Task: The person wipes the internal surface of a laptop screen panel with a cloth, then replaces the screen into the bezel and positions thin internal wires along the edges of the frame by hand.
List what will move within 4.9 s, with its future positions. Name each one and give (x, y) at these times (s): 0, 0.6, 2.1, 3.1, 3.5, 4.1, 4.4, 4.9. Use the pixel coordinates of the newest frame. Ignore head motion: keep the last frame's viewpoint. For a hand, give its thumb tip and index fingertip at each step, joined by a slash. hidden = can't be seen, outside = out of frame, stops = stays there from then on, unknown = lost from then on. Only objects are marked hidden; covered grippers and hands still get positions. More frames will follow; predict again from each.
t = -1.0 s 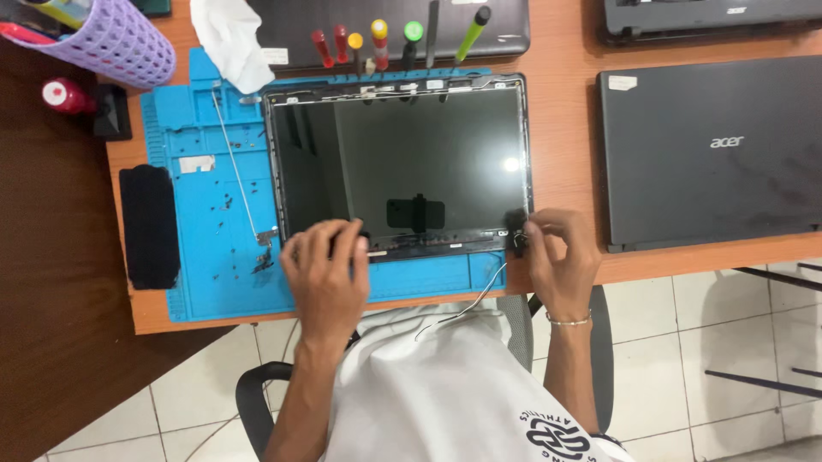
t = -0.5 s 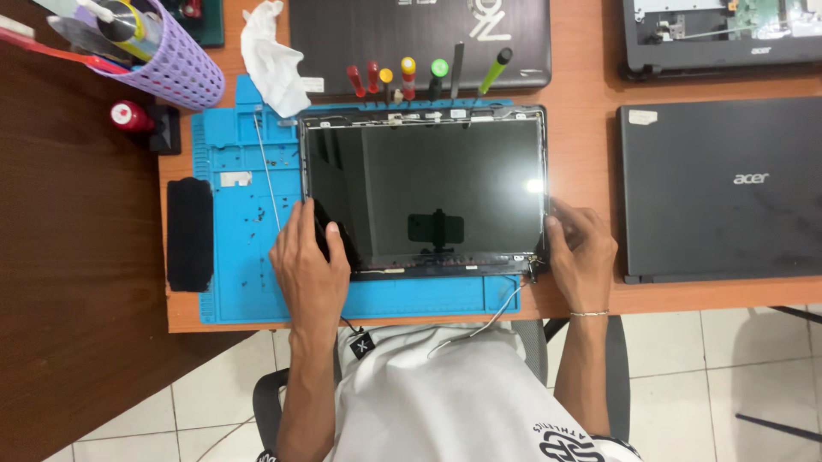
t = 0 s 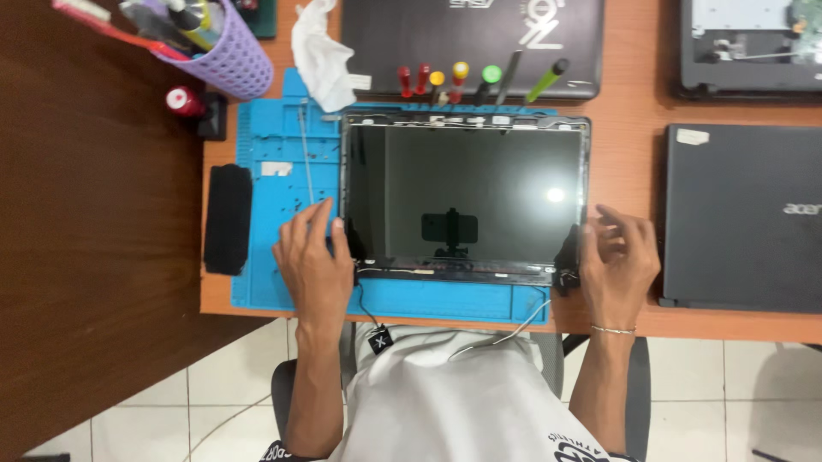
metal laptop hinge with long thin bracket: (310, 186) (307, 205) (332, 213) (333, 213) (330, 214) (327, 211) stops
left hand: (338, 224)/(329, 203) (326, 272)/(310, 262) (320, 307)/(326, 284) (324, 308)/(332, 282) (331, 304)/(333, 283) (331, 305)/(328, 289) (333, 305)/(331, 291) (330, 291)/(328, 274)
right hand: (589, 223)/(600, 206) (429, 209)/(427, 188) (339, 248)/(334, 219) (337, 256)/(328, 231) (334, 259)/(326, 236) (340, 267)/(334, 244) (347, 271)/(344, 264) (360, 282)/(349, 275)

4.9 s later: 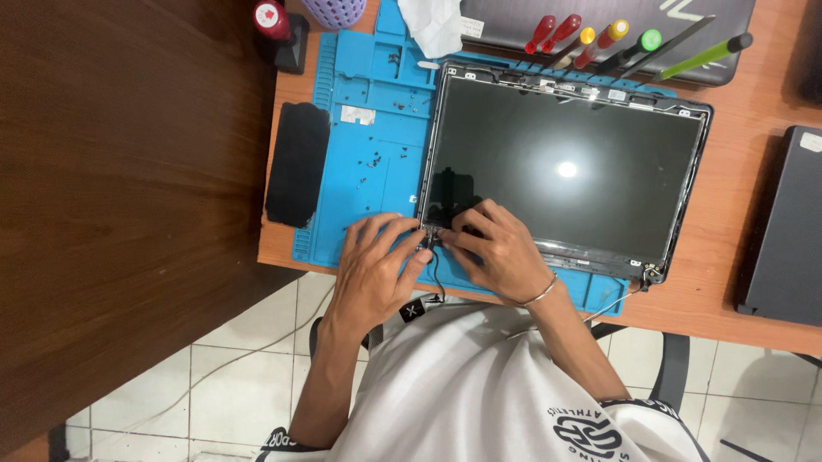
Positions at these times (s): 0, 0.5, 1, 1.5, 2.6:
left hand: (427, 254)/(420, 235) (412, 148)/(421, 113) (428, 109)/(450, 75) (419, 95)/(447, 72) (431, 112)/(430, 108)
right hand: (454, 248)/(445, 239) (458, 248)/(443, 237) (462, 251)/(446, 236) (461, 250)/(443, 235) (486, 219)/(485, 210)

